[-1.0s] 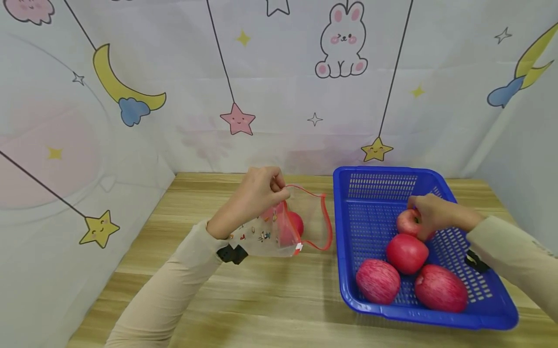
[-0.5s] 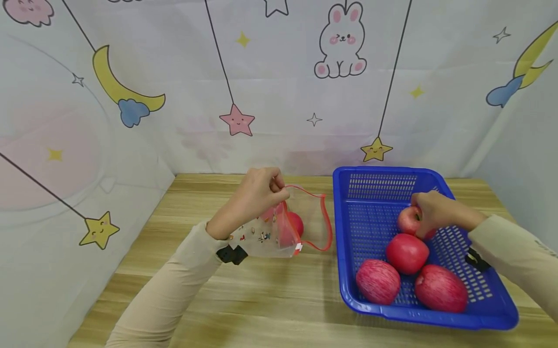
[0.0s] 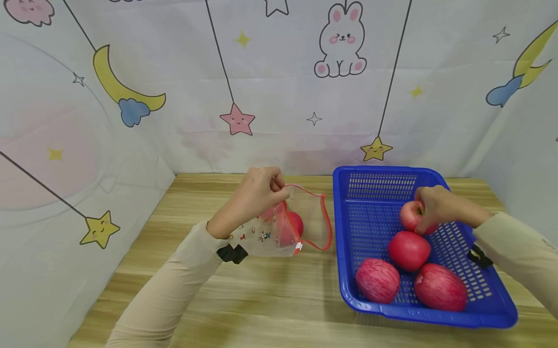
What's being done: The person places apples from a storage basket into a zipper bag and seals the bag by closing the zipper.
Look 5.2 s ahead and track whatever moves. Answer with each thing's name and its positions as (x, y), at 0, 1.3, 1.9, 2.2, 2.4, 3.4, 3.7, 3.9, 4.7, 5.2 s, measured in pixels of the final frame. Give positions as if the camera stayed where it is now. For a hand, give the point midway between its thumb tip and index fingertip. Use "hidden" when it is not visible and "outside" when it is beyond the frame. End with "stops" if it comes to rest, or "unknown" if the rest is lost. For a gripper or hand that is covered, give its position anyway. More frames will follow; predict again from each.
pale pink-red apple: (417, 217) (419, 205) (413, 201) (404, 199) (398, 198) (371, 198) (354, 200) (345, 201) (315, 210) (307, 213)
right hand: (410, 219) (410, 205) (405, 200) (396, 198) (390, 197) (362, 197) (346, 198) (336, 200) (310, 209) (301, 212)

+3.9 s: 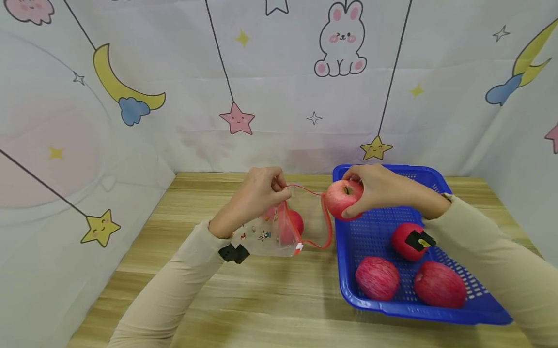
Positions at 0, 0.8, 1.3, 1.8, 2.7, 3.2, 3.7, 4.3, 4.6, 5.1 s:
pale pink-red apple: (345, 200) (315, 209) (307, 211) (304, 209) (262, 225) stops
left hand: (281, 192) (280, 192) (280, 192) (279, 192) (273, 192) (269, 186) (268, 182) (269, 184) stops
right hand: (336, 198) (310, 207) (301, 211) (297, 211) (298, 217) (310, 214) (337, 207) (366, 208) (376, 213) (395, 225)

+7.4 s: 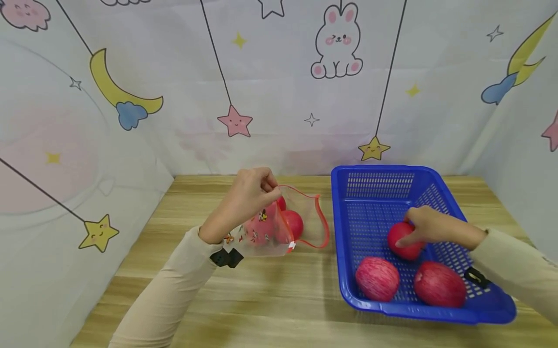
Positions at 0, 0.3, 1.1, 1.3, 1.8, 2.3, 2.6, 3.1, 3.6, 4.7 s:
smooth red apple: (406, 241) (404, 240) (397, 239) (395, 239) (391, 237) (388, 239) (386, 240) (384, 240) (383, 239) (385, 222)
right hand: (393, 238) (390, 237) (382, 237) (379, 236) (373, 236) (376, 240) (375, 240) (371, 243) (369, 241) (370, 220)

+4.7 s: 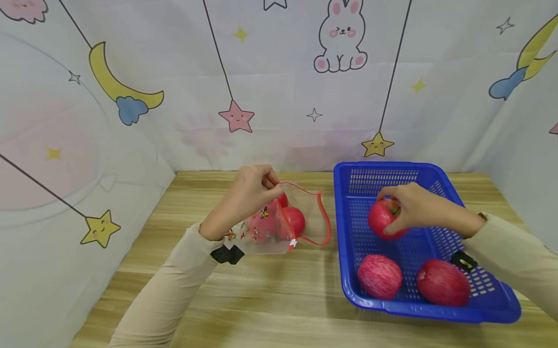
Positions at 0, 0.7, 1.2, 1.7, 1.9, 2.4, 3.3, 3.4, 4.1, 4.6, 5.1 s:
smooth red apple: (388, 219) (377, 209) (359, 205) (335, 206) (327, 208) (315, 213) (301, 217) (299, 217) (266, 237) stops
right hand: (373, 217) (364, 206) (348, 202) (326, 202) (318, 203) (308, 208) (295, 210) (293, 210) (303, 218) (322, 216) (352, 228)

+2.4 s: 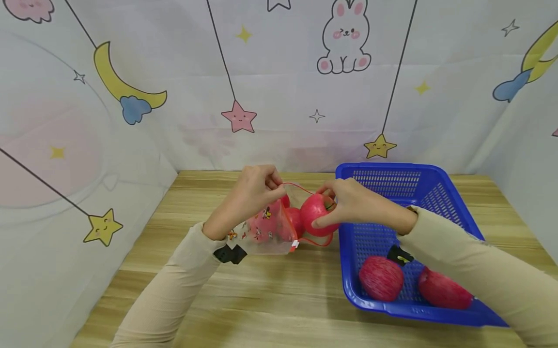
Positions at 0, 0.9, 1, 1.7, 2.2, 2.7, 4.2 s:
smooth red apple: (319, 215) (306, 218) (304, 218) (263, 229) stops
left hand: (277, 189) (277, 189) (278, 189) (278, 191) (275, 189) (271, 186) (274, 178)
right hand: (310, 209) (297, 211) (295, 211) (305, 219) (324, 217) (354, 229) (366, 266)

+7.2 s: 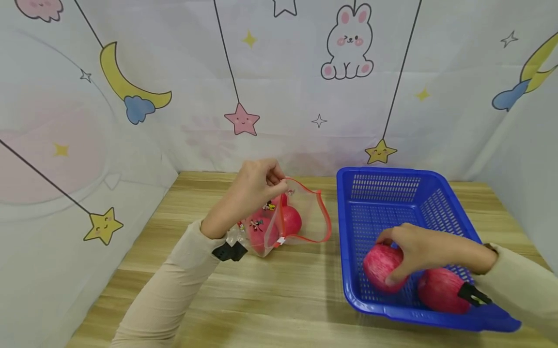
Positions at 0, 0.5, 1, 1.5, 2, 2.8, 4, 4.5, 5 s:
streaked pink-red apple: (385, 268) (383, 251) (369, 236) (341, 220) (324, 214) (302, 207) (289, 197) (288, 205) (287, 207)
right hand: (374, 262) (371, 245) (358, 232) (331, 215) (314, 209) (293, 205) (285, 197) (293, 199) (291, 208)

